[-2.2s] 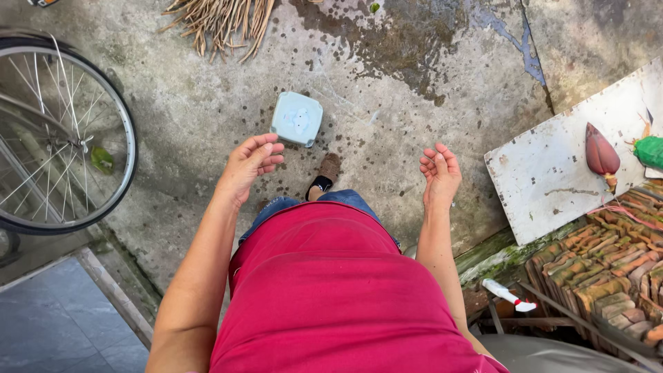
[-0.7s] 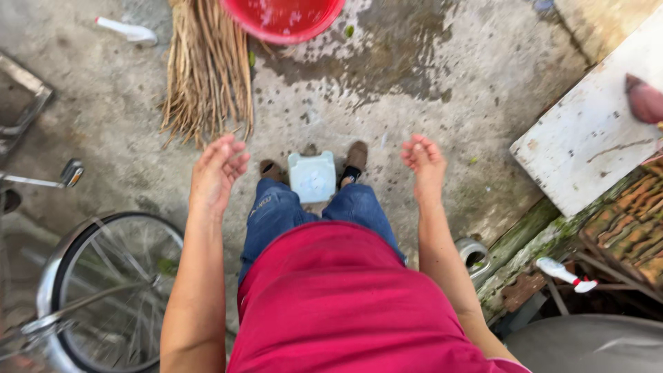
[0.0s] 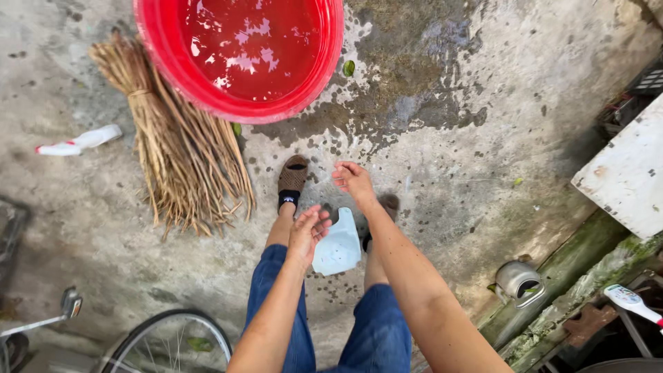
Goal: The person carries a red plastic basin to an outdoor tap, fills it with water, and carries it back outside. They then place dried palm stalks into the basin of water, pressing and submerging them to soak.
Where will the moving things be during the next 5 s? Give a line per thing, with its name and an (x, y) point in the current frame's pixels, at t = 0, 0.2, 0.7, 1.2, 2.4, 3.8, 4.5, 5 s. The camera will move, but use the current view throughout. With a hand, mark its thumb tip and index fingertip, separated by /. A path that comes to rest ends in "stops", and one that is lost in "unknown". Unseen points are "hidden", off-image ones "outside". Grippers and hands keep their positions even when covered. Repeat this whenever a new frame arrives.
large red plastic basin: (240, 44) (240, 44) (243, 82) (272, 89) (408, 205) (433, 260) (425, 239) (439, 255)
left hand: (319, 201)/(323, 194) (306, 187)/(310, 184) (307, 176)/(309, 174) (304, 175)/(298, 168) (386, 218)/(378, 202) (453, 272)/(455, 260) (456, 229)/(446, 220) (453, 241)/(448, 236)
right hand: (330, 154)/(324, 151) (312, 113)/(316, 113) (294, 76)/(296, 78) (342, 104)/(341, 100) (420, 276)/(416, 272) (445, 321)/(440, 323) (424, 307)/(419, 308) (426, 319)/(423, 317)

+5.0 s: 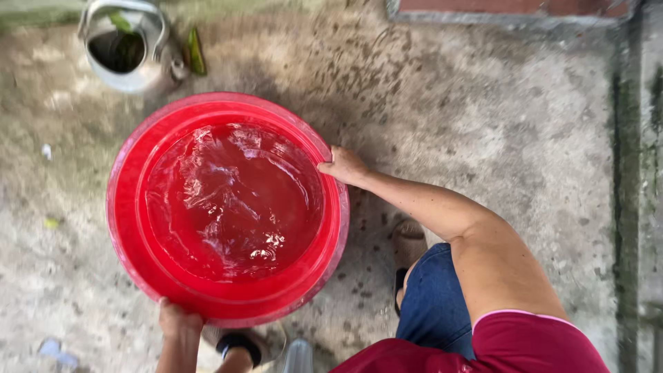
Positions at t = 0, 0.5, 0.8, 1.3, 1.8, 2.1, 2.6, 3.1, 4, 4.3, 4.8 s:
large red plastic basin: (228, 209) (318, 133) (391, 110) (434, 108) (470, 99) (495, 88) (499, 78) (502, 75) (514, 62) (522, 46) (534, 35)
left hand: (163, 291)/(176, 274) (237, 213)/(242, 209) (306, 181)/(300, 174) (370, 197)/(371, 192) (427, 192)/(425, 184) (472, 157)/(472, 161) (497, 100)/(494, 105) (518, 82)/(517, 81) (567, 9)/(553, 30) outside outside
right hand: (315, 165)/(323, 156) (422, 104)/(423, 99) (498, 97)/(500, 96) (496, 198)/(493, 190) (552, 161)/(543, 163) (599, 128)/(591, 129) (634, 80)/(623, 96) (647, 66)/(636, 85) outside outside outside

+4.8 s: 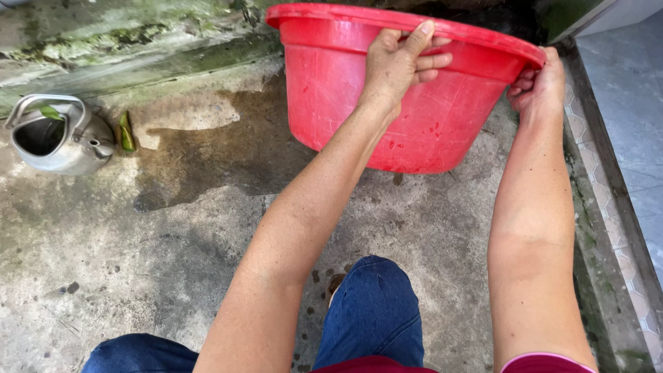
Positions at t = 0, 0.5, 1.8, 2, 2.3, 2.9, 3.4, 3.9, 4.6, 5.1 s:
large red plastic basin: (399, 88) (392, 104) (353, 154) (350, 154) (354, 159) (369, 159) stops
left hand: (427, 23)/(431, 30) (406, 58)/(406, 66) (313, 249)/(324, 248) (307, 245)/(317, 243) (323, 259)/(333, 258) (271, 202)/(253, 185) (273, 212)/(257, 195) stops
right hand: (538, 40)/(535, 56) (537, 64)/(534, 84) (458, 207)/(453, 212) (456, 211)/(449, 213) (465, 199)/(495, 180) (335, 205)/(339, 177) (360, 147)/(381, 142) (312, 202)/(317, 181) (318, 235)/(308, 208) (337, 141)/(353, 120)

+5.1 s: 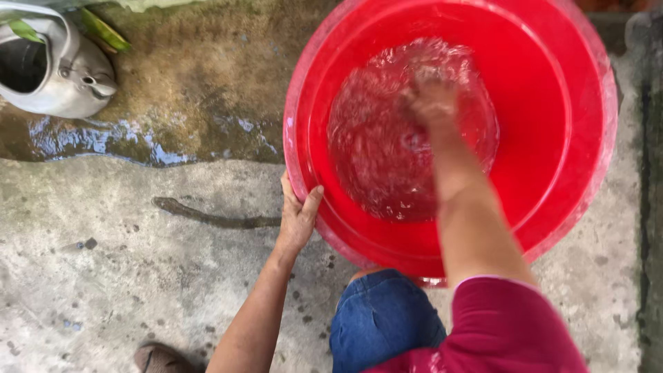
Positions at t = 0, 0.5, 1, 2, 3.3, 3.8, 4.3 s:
large red plastic basin: (448, 126) (436, 124) (430, 123) (513, 138) hidden hidden outside
left hand: (319, 185)/(300, 161) (319, 175)/(300, 153) (311, 166)/(290, 147) (411, 175)/(411, 174) (370, 60)/(372, 67) (366, 49)/(369, 57) (361, 1)/outside
right hand: (396, 93)/(417, 64) (342, 190)/(331, 161) (399, 227)/(390, 215) (575, 238)/(563, 217) unknown

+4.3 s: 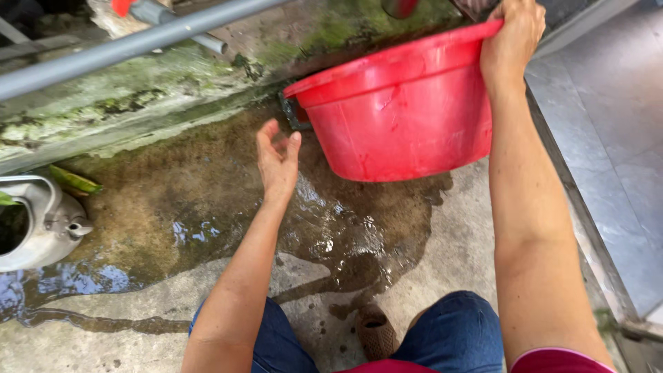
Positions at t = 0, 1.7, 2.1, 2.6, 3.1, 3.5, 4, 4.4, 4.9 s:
large red plastic basin: (399, 104) (458, 167) (412, 162) (369, 188) (369, 192) (382, 187) (393, 189) (436, 218) (567, 310)
left hand: (301, 132)/(276, 119) (360, 152)/(362, 147) (322, 180)/(324, 147) (274, 201)/(264, 154) (285, 191)/(275, 184) (282, 201)/(272, 180) (316, 200)/(294, 170) (383, 244)/(346, 213) (513, 316)/(464, 243)
right hand: (501, 22)/(498, 26) (540, 68)/(531, 69) (490, 189)/(485, 189) (413, 297)/(391, 265) (428, 316)/(416, 283) (408, 295)/(400, 264) (378, 289)/(371, 268) (439, 314)/(441, 299) outside

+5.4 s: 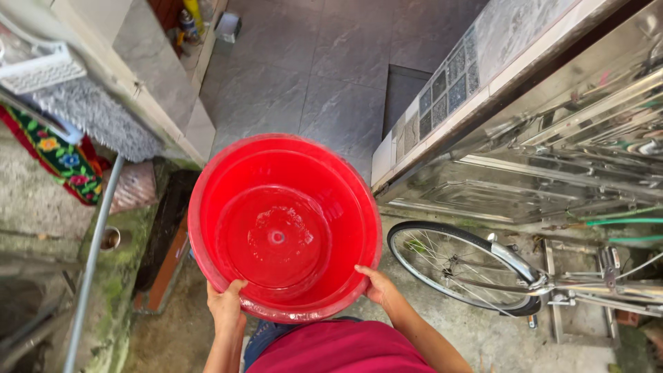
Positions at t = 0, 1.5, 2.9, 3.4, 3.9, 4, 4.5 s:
large red plastic basin: (284, 228) (335, 118) (408, 24) (432, 14) (437, 8) (438, 9) (451, 2)
left hand: (242, 280)/(222, 265) (257, 132)/(253, 126) outside outside outside outside outside
right hand: (354, 258)/(348, 255) (376, 159)/(378, 159) (405, 65)/(408, 67) (428, 51)/(430, 57) (414, 49)/(423, 41) (408, 52)/(419, 40) (425, 25)/(423, 32)

